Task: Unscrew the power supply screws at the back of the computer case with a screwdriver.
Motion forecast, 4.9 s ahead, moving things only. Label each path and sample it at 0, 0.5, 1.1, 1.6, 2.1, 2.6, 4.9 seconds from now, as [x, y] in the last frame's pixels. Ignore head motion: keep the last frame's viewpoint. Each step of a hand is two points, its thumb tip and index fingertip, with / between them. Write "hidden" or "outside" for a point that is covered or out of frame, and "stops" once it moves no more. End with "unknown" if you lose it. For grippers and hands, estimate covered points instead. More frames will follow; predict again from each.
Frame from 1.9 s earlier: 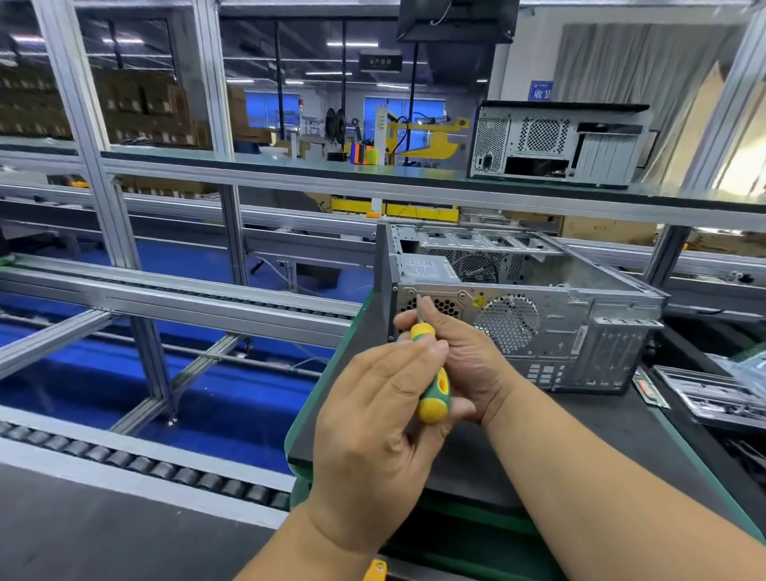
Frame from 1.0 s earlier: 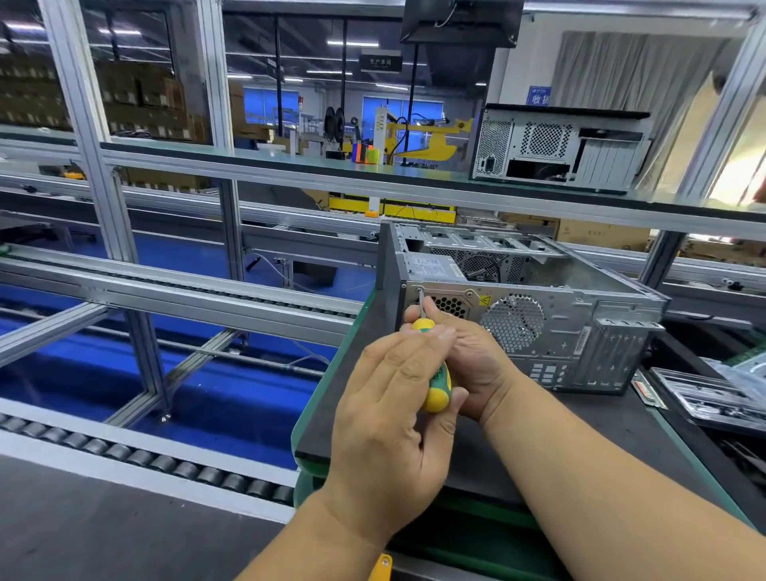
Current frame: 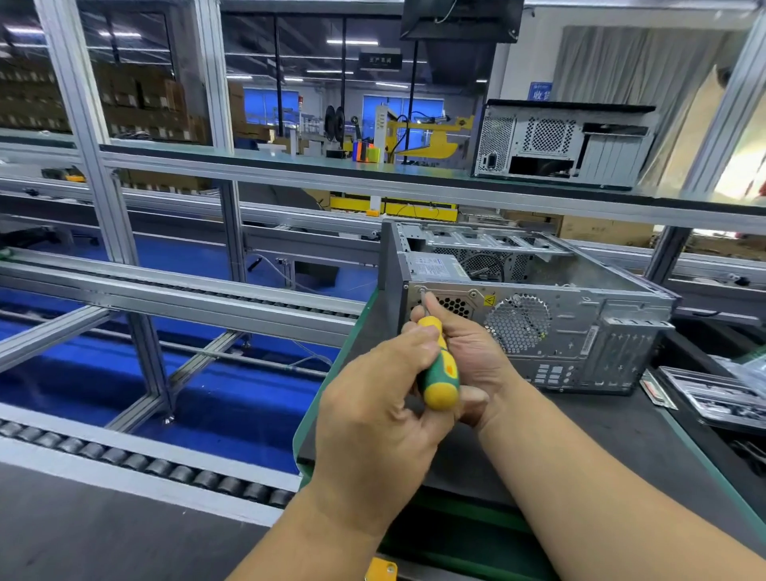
green and yellow screwdriver: [436, 353] [460, 343] [461, 349] [459, 361] [459, 361] [452, 359] [452, 351]
left hand: [476, 390]/[430, 343] [487, 398]/[460, 340] [493, 402]/[481, 345] [511, 412]/[487, 351] [515, 417]/[480, 361] [502, 407]/[479, 348] [493, 402]/[502, 359]
right hand: [417, 293]/[413, 318] [465, 312]/[420, 316] [450, 313]/[419, 318] [450, 317]/[417, 320] [447, 318]/[417, 323] [440, 314]/[411, 315] [436, 302]/[417, 322]

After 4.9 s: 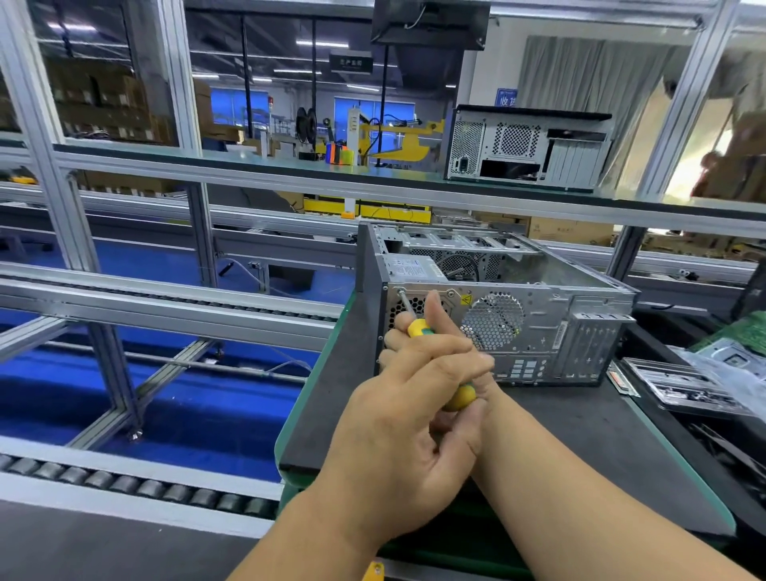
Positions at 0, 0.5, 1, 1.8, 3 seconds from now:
green and yellow screwdriver: [433, 350] [434, 357] [444, 363] [445, 354] [470, 356]
right hand: [417, 302]/[398, 322] [396, 294]/[392, 304] [407, 296]/[403, 303] [459, 331]/[439, 334] [450, 299]/[436, 313]

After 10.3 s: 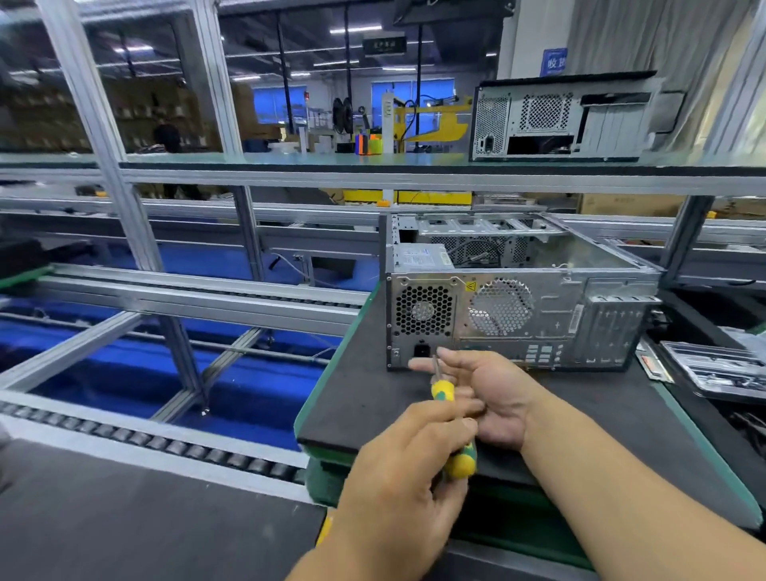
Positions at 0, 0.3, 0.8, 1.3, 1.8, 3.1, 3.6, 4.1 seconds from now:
green and yellow screwdriver: [450, 419] [413, 428] [404, 416] [402, 415] [398, 413] [392, 420] stops
left hand: [457, 453]/[472, 418] [433, 476]/[437, 436] [395, 439]/[415, 447] [395, 433]/[396, 435] [405, 435]/[398, 436] [389, 417]/[406, 439] [374, 436]/[437, 445] [374, 438]/[422, 443]
right hand: [437, 354]/[411, 369] [397, 375]/[388, 391] [397, 367]/[390, 377] [396, 368]/[386, 376] [393, 368]/[385, 376] [380, 371]/[394, 381] [385, 370]/[388, 385] [386, 366]/[387, 382]

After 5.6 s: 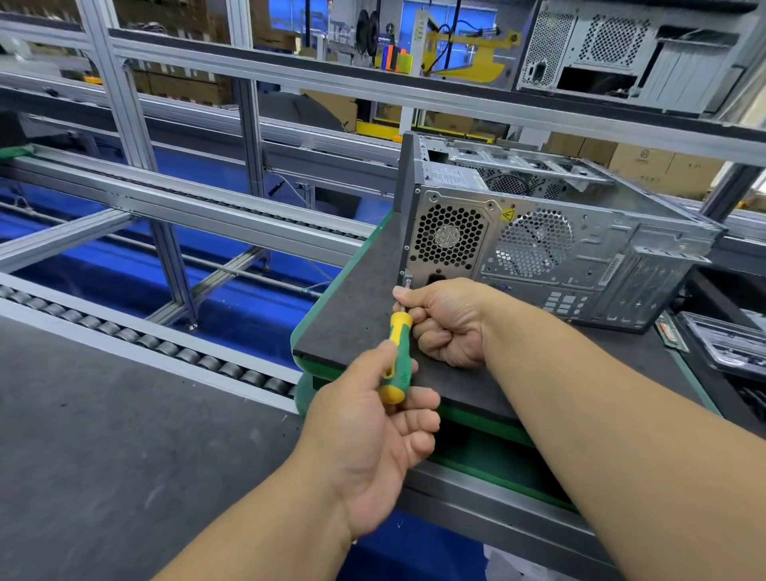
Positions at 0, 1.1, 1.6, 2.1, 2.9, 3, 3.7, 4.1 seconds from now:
green and yellow screwdriver: [397, 346] [432, 353] [479, 367] [469, 360] [466, 354] [468, 355] [460, 346] [473, 346]
left hand: [391, 346]/[421, 368] [424, 370]/[437, 388] [492, 396]/[501, 411] [496, 377]/[494, 390] [489, 368]/[475, 377] [473, 362]/[495, 380] [462, 336]/[485, 362] [485, 331]/[462, 343]
right hand: [393, 294]/[400, 309] [503, 303]/[488, 297] [463, 308]/[464, 327] [462, 314]/[461, 326] [460, 316]/[461, 326] [458, 315]/[462, 325] [447, 309]/[475, 324] [446, 313]/[474, 322]

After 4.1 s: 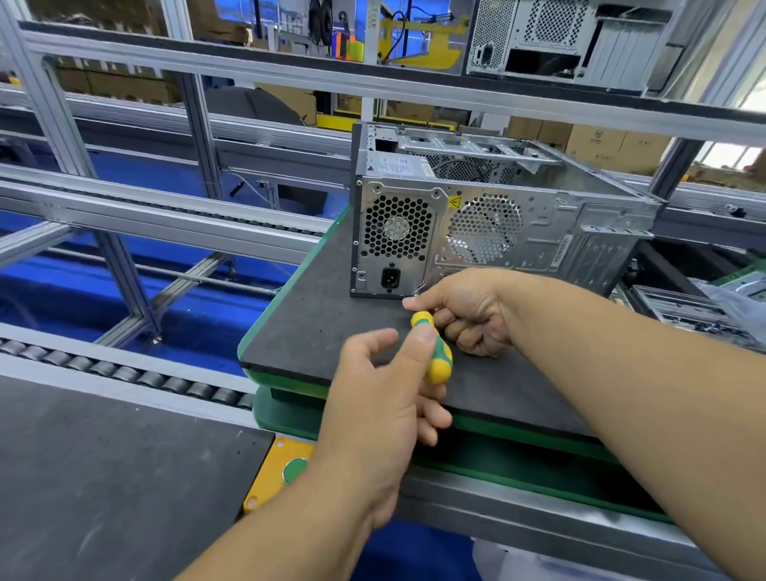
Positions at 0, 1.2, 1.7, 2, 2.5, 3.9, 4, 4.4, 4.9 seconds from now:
green and yellow screwdriver: [429, 339] [424, 340] [424, 342] [420, 339] [422, 340] [421, 340] [425, 344] [426, 356] [415, 364]
left hand: [432, 325]/[415, 338] [461, 350]/[421, 326] [458, 350]/[432, 308] [436, 348]/[423, 329] [448, 352]/[418, 340] [409, 346]/[456, 354] [415, 349]/[463, 356] [426, 364]/[454, 382] [424, 373]/[438, 388]
right hand: [402, 307]/[430, 314] [400, 305]/[427, 314] [403, 310]/[429, 316] [398, 305]/[429, 314] [400, 307]/[426, 313] [407, 299]/[421, 313] [409, 300]/[419, 317] [406, 304]/[416, 325] [434, 291]/[425, 313]

